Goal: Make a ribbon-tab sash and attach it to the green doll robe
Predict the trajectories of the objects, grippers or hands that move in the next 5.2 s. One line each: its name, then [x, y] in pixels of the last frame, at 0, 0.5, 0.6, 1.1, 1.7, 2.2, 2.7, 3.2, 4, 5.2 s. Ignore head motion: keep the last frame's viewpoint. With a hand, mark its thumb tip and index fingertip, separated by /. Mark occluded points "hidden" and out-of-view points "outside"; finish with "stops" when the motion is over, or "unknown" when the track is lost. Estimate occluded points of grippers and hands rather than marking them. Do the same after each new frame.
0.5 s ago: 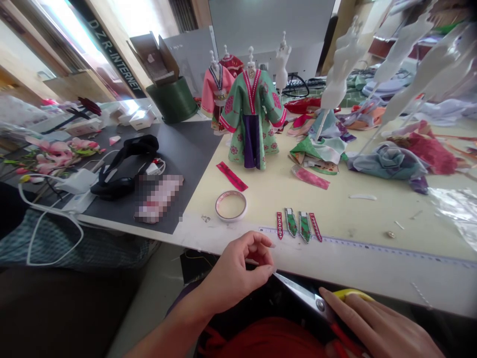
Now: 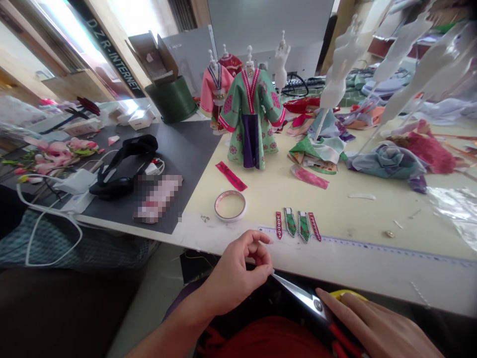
scissors with red and yellow handles: [320, 307] [327, 307] [355, 285] [390, 213] [371, 202] [371, 200] [356, 188] stops
small strip of white tape: [272, 271] [267, 258] [263, 249] [288, 276] [265, 252] [272, 255] [274, 253] [273, 252] [270, 249] [269, 247]
left hand: [271, 266]/[271, 245] [267, 252]/[261, 234] [261, 244]/[254, 230] [272, 274]/[288, 274] [255, 255]/[266, 249] [264, 262]/[271, 256] [264, 260]/[272, 254] [265, 258]/[272, 253] [261, 257]/[267, 251] [261, 256]/[267, 248]
right hand: [342, 340]/[323, 297] [355, 328]/[332, 289] [372, 314]/[355, 271] [395, 227]/[398, 209] [382, 217]/[385, 202] [377, 213]/[384, 204] [364, 194]/[372, 196] [393, 235]/[388, 232] [428, 227]/[418, 231] [407, 214]/[398, 215]

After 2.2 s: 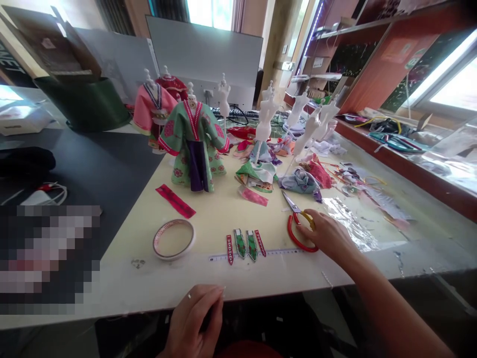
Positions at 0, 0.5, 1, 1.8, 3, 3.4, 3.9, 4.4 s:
scissors with red and yellow handles: [296, 213] [286, 205] [284, 203] [284, 203] [284, 203] [285, 203] [282, 200] [269, 193]
small strip of white tape: [224, 289] [225, 287] [224, 285] [221, 283] [220, 281] [220, 281] [219, 282] [216, 281]
left hand: [216, 301]/[222, 293] [216, 298]/[223, 290] [217, 295]/[223, 287] [212, 295]/[218, 287] [213, 294]/[218, 284] [209, 293]/[216, 285] [211, 293]/[218, 284] [208, 293]/[213, 285]
right hand: [300, 223]/[303, 215] [291, 210]/[296, 210] [310, 239]/[308, 236] [326, 228]/[322, 232] [314, 222]/[310, 223] [288, 219]/[293, 211] [291, 222]/[296, 213] [281, 205]/[281, 200]

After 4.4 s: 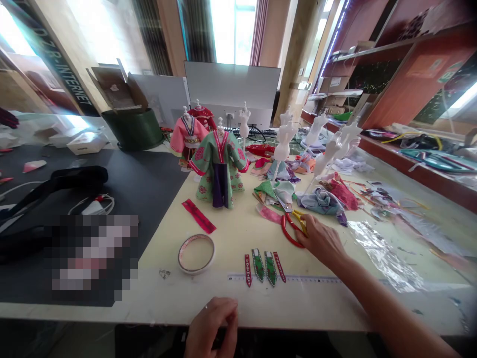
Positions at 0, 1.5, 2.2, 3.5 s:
small strip of white tape: [237, 302] [258, 305] hidden hidden
left hand: [229, 314]/[235, 306] [253, 301]/[244, 284] [284, 302]/[287, 280] [290, 298]/[284, 266]
right hand: [302, 226]/[302, 220] [266, 307]/[265, 315] [285, 247]/[288, 254] [279, 246]/[282, 252]

